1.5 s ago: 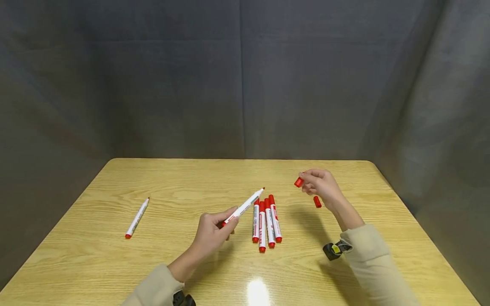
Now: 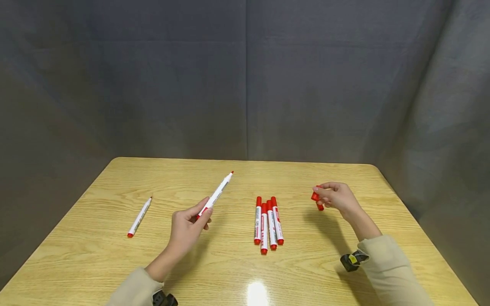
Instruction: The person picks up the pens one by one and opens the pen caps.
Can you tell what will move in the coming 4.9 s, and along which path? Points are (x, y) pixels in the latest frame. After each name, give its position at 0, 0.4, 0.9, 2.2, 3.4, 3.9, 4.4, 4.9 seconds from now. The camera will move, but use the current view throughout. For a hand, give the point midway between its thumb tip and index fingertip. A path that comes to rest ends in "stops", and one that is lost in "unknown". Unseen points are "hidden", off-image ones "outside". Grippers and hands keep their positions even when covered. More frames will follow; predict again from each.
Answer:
white marker with red end: (214, 196) (204, 195) (190, 196) (159, 198) (147, 205) (146, 208) (147, 210) (149, 213)
red marker cap: (315, 196) (318, 197) (319, 198) (325, 200) (327, 199) stops
left hand: (214, 202) (204, 201) (192, 200) (163, 202) (150, 208) (148, 211) (149, 213) (153, 214)
right hand: (311, 187) (313, 188) (315, 190) (320, 191) (322, 190) stops

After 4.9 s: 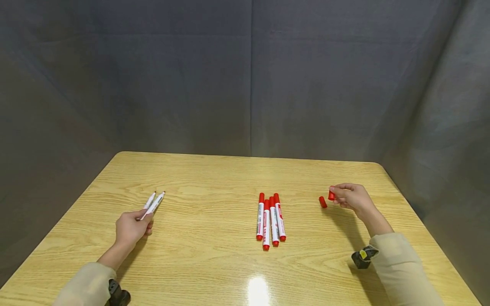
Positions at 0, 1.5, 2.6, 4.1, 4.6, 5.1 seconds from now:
left hand: (156, 209) (154, 220) (153, 223) (172, 205) (194, 205) (220, 206)
right hand: (327, 186) (329, 187) (327, 188) (324, 197) (328, 193) (330, 189)

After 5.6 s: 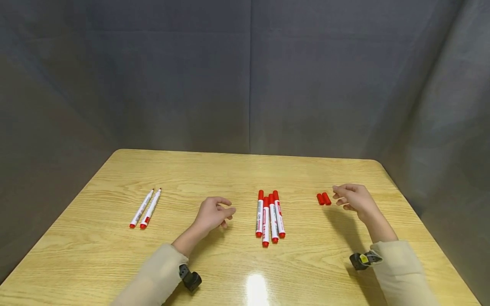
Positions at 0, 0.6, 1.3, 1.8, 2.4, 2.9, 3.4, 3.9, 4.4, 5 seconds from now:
white marker with red end: (260, 215) (260, 215) (260, 215) (260, 215) (257, 214) (256, 213) (257, 207) (261, 203) stops
red marker cap: (261, 195) (261, 195) (261, 195) (261, 195) (258, 195) (258, 194) (260, 186) (266, 181) (270, 181) (272, 178)
left hand: (236, 204) (252, 210) (258, 220) (264, 223) (259, 216) (256, 214) (257, 210) (261, 206) (263, 207) (265, 201)
right hand: (328, 187) (325, 187) (326, 186) (326, 187) (319, 187) (309, 191) (284, 184) (268, 176) (268, 175) (270, 172)

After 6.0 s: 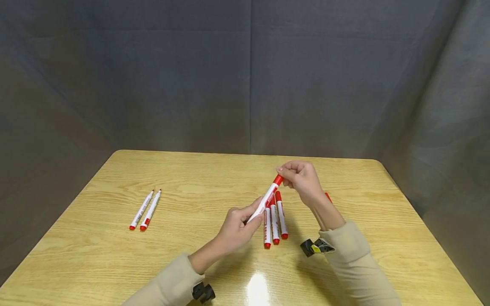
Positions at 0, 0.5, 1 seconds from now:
white marker with red end: (262, 205) (259, 205) (257, 219)
red marker cap: (279, 179) (275, 181) (310, 158)
left hand: (263, 203) (261, 204) (256, 217)
right hand: (276, 171) (277, 176) (306, 158)

